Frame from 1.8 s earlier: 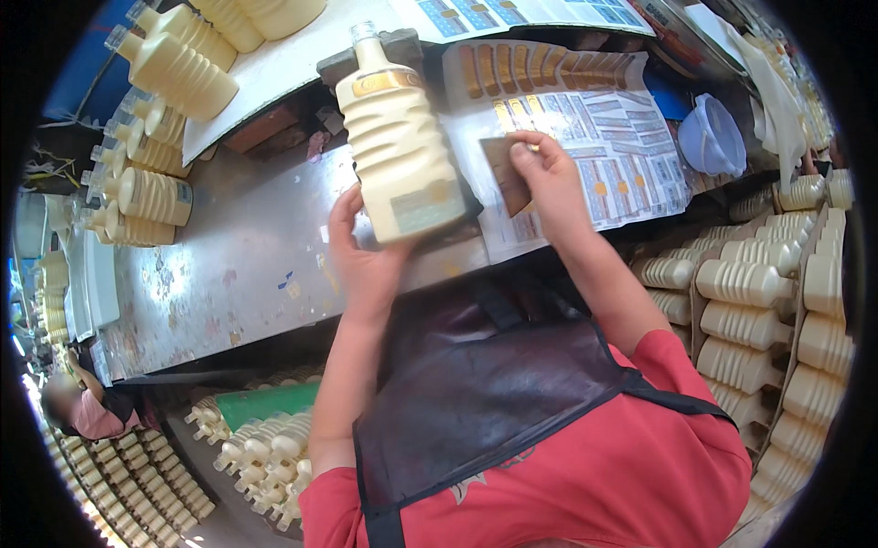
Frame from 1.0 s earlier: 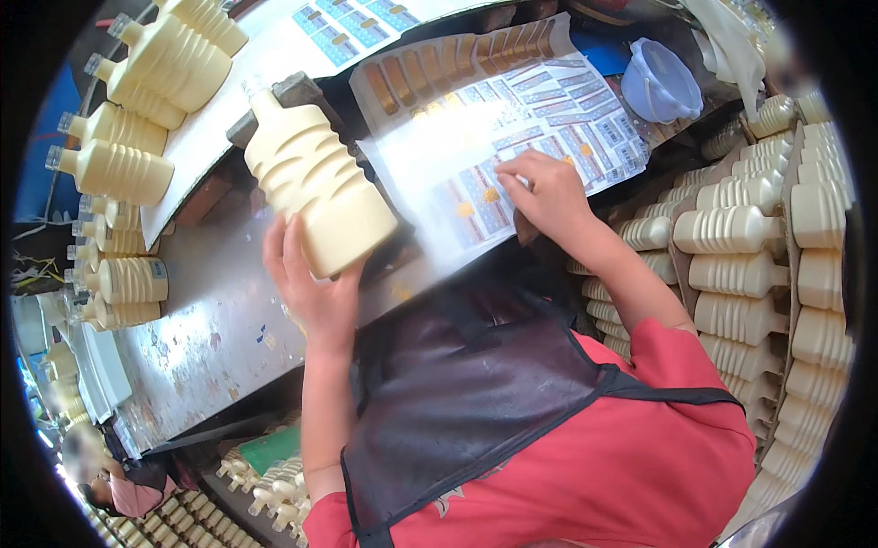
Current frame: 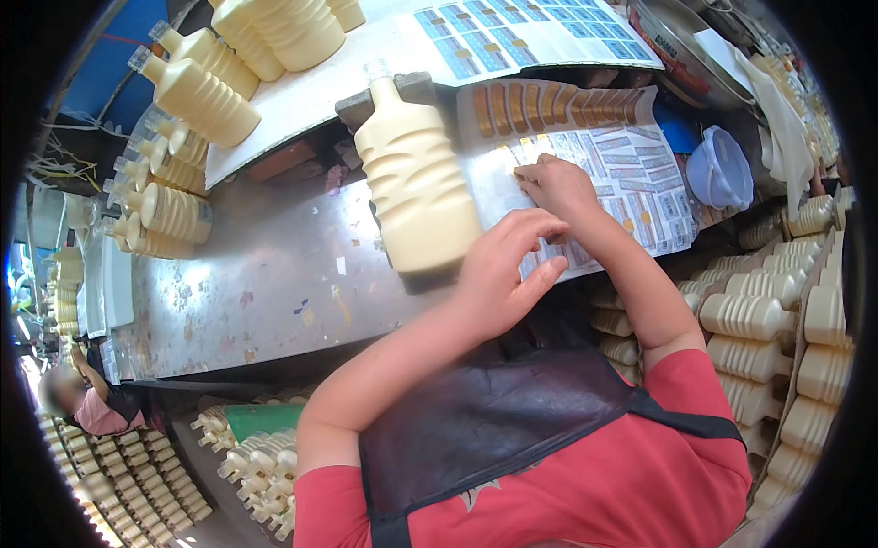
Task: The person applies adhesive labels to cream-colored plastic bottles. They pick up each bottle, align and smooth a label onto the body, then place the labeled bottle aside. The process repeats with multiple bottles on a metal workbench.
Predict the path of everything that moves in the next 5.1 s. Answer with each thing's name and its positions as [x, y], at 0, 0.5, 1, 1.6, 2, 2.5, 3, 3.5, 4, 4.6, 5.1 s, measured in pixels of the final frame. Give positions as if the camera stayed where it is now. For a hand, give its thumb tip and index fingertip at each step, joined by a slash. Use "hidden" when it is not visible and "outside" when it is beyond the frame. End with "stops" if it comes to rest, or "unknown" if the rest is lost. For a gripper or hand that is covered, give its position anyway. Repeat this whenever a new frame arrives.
flat brown scraper card: [589, 241] [625, 255] [603, 254] [601, 243] [597, 241] [603, 242] [598, 260] [498, 216] [471, 188] [458, 191] [463, 190]
narrow silvery strip label: hidden hidden hidden hidden [570, 196] [570, 198] [542, 188] [411, 154] [414, 134] stops
left hand: [559, 263]/[560, 225] [558, 250]/[555, 232] [575, 239]/[569, 199] [577, 238]/[568, 198] [562, 218]/[558, 193] [563, 214]/[557, 188] [534, 197]/[529, 187] [376, 161]/[381, 173] [376, 133]/[377, 133] stops
right hand: [526, 182]/[523, 176] [617, 205]/[619, 205] [610, 206]/[605, 196] [590, 195]/[581, 180] [581, 194]/[579, 189] [578, 192]/[576, 190] [548, 197]/[536, 181] [441, 143]/[449, 146] [442, 122]/[444, 131] [434, 119]/[438, 123] [441, 121]/[443, 129]

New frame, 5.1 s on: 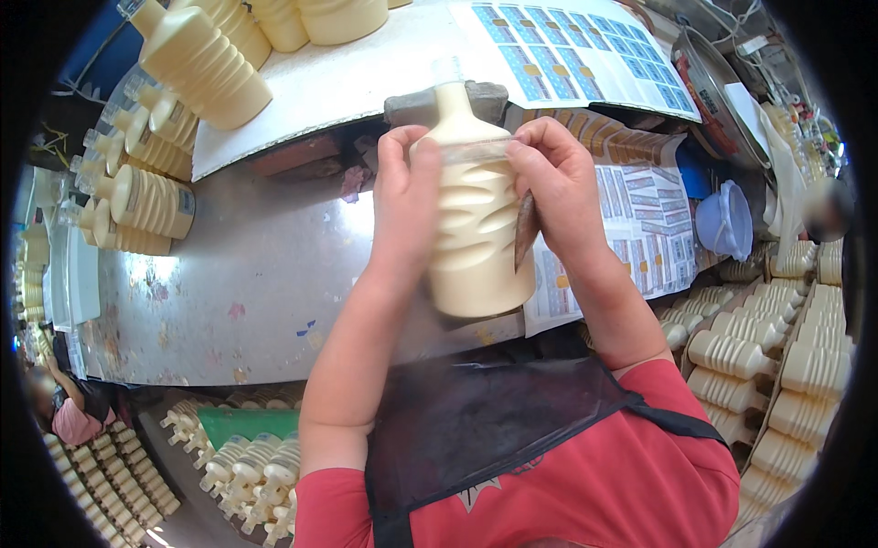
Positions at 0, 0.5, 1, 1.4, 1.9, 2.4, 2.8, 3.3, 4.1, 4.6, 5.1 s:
flat brown scraper card: [524, 230] [530, 225] [525, 224] [521, 223] [533, 226] [521, 232] [541, 252] [523, 234] [525, 224] [524, 224] [556, 214]
narrow silvery strip label: [473, 152] [470, 152] [466, 155] [465, 155] [466, 157] [466, 159] [448, 161] [449, 159] [454, 159] [454, 158] [470, 160]
left hand: [426, 139]/[425, 137] [431, 143]/[427, 134] [460, 146]/[429, 129] [454, 145]/[426, 130] [448, 142]/[423, 123] [461, 142]/[424, 124] [433, 183]/[400, 145] [469, 199]/[407, 145] [490, 200]/[420, 152] [487, 203]/[417, 149] [466, 195]/[421, 141]
right hand: [511, 148]/[510, 156] [505, 133]/[490, 120] [490, 135]/[478, 128] [492, 134]/[474, 129] [500, 137]/[475, 130] [487, 140]/[472, 130] [524, 163]/[500, 148] [475, 155]/[490, 128] [460, 154]/[496, 123] [459, 151]/[495, 120] [524, 133]/[493, 141]

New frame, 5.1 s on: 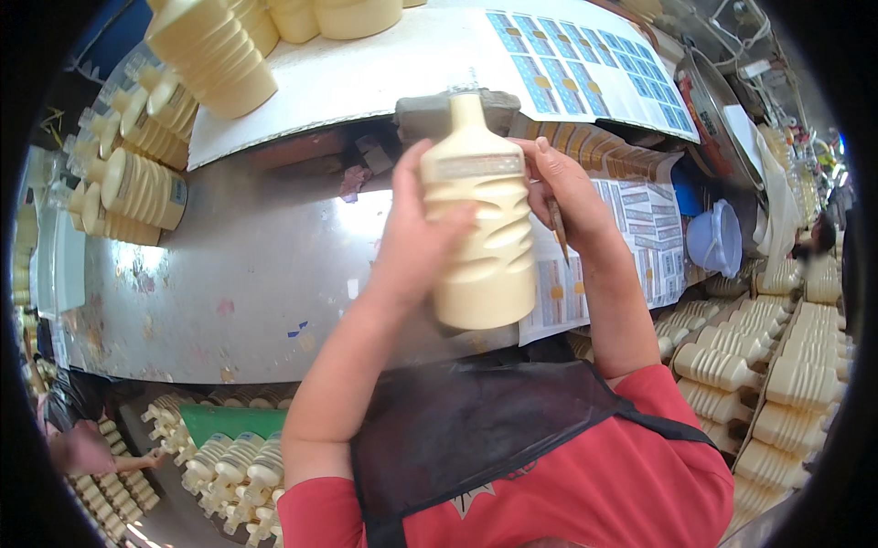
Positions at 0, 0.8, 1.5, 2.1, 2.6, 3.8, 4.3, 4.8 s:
flat brown scraper card: [557, 226] [535, 234] [529, 241] [544, 152] [522, 167] [531, 109] [517, 121] [519, 125]
left hand: [471, 202]/[427, 145] [418, 152]/[438, 142] [419, 152]/[441, 143] [419, 150]/[432, 141] [415, 150]/[432, 142] [378, 143]/[449, 133] [411, 138]/[448, 141] [423, 146]/[438, 141]
right hand: [531, 144]/[498, 149] [507, 142]/[480, 146] [500, 152]/[479, 146] [557, 117]/[550, 99] [537, 148]/[541, 128] [533, 102]/[540, 64] [526, 122]/[542, 82] [528, 129]/[544, 95]

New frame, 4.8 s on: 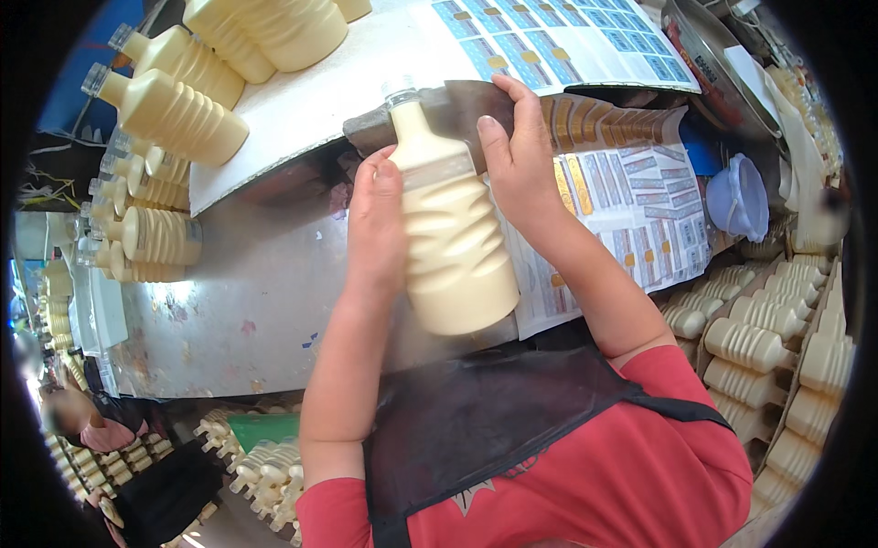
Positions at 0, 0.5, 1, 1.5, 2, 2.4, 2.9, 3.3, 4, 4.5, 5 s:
cream ribbed plastic bottle: [446, 227] [445, 228] [437, 247] [453, 230] [446, 227] [451, 229] [442, 229] [430, 212] [437, 224] stops
flat brown scraper card: [475, 115] [471, 118] [376, 114] [467, 114] [520, 192] [503, 228] [491, 141] [556, 133] [625, 130] [655, 148] [627, 197]
narrow silvery strip label: [435, 171] [425, 174] [432, 170] [439, 166] [422, 171] [432, 172] [422, 174] [419, 173] [414, 170] [417, 167] [424, 159]
blue barcode label: hidden hidden hidden hidden hidden hidden hidden hidden [641, 76] [647, 87] [459, 294]
left hand: [380, 160]/[402, 148] [367, 173]/[400, 151] [338, 175]/[408, 140] [392, 159]/[409, 148] [404, 173]/[382, 149] [420, 169]/[390, 147] [379, 183]/[397, 160] [384, 191]/[395, 161] [422, 267]/[373, 215] [421, 274]/[371, 221] [434, 286]/[383, 233]
right hand: [483, 118]/[496, 77] [482, 117]/[491, 80] [397, 128]/[396, 73] [478, 119]/[487, 70] [501, 129]/[483, 135] [455, 149]/[437, 149] [499, 148]/[496, 123] [402, 242]/[386, 224] [640, 88]/[636, 78] [648, 96]/[645, 88] [505, 308]/[480, 300]

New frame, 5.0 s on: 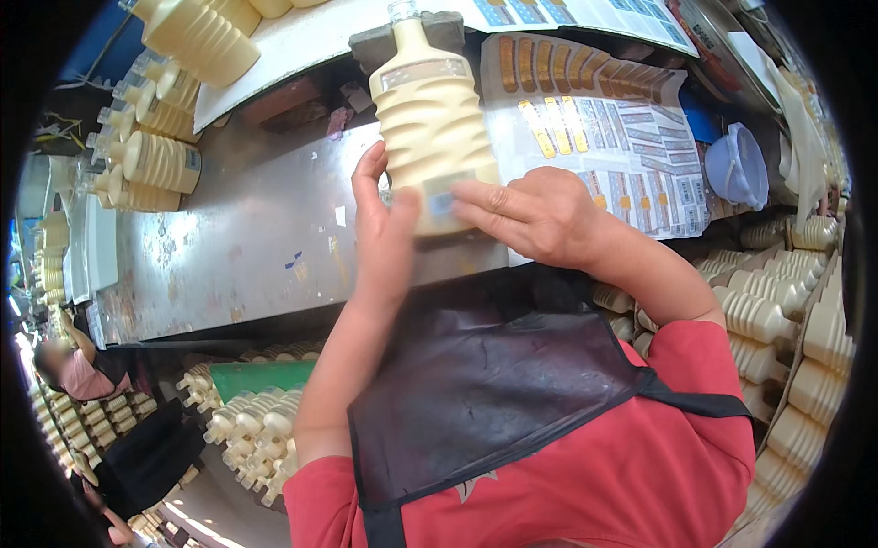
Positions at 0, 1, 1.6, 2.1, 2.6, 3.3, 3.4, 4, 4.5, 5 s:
flat brown scraper card: [622, 139] [516, 252] [507, 255] [508, 254] [510, 254] [510, 253] [512, 249] [474, 150] [472, 187] [473, 211]
left hand: [423, 192]/[377, 145] [450, 208]/[380, 157] [435, 195]/[380, 156] [440, 198]/[380, 157] [443, 200]/[380, 158] [444, 199]/[381, 157] [446, 197]/[381, 156] [422, 196]/[383, 158] [424, 180]/[373, 150] [426, 178]/[382, 146]
right hand: [494, 218]/[468, 203] [467, 191]/[476, 158] [460, 191]/[473, 151] [459, 191]/[474, 151] [460, 192]/[473, 154] [460, 191]/[473, 154] [466, 184]/[475, 153] [487, 174]/[476, 150] [476, 195]/[486, 151] [503, 223]/[494, 221]

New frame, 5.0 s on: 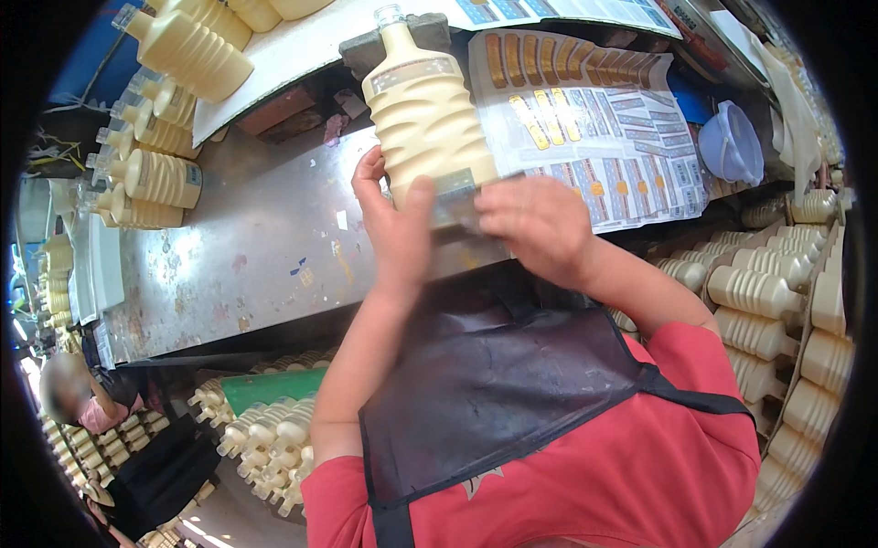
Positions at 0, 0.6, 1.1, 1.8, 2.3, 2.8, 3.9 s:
flat brown scraper card: [469, 204] [445, 222] [424, 237] [474, 134] [438, 186] [482, 173] [459, 76]
left hand: [421, 176]/[377, 149] [402, 177]/[379, 157] [383, 187]/[381, 161] [414, 178]/[373, 155] [381, 178]/[380, 155] [426, 189]/[378, 160] [419, 180]/[381, 147]
right hand: [500, 215]/[491, 212] [469, 230]/[453, 214] [452, 230]/[442, 213] [482, 143]/[484, 110] [437, 242]/[427, 228] [490, 174]/[485, 152] [469, 63]/[466, 46]

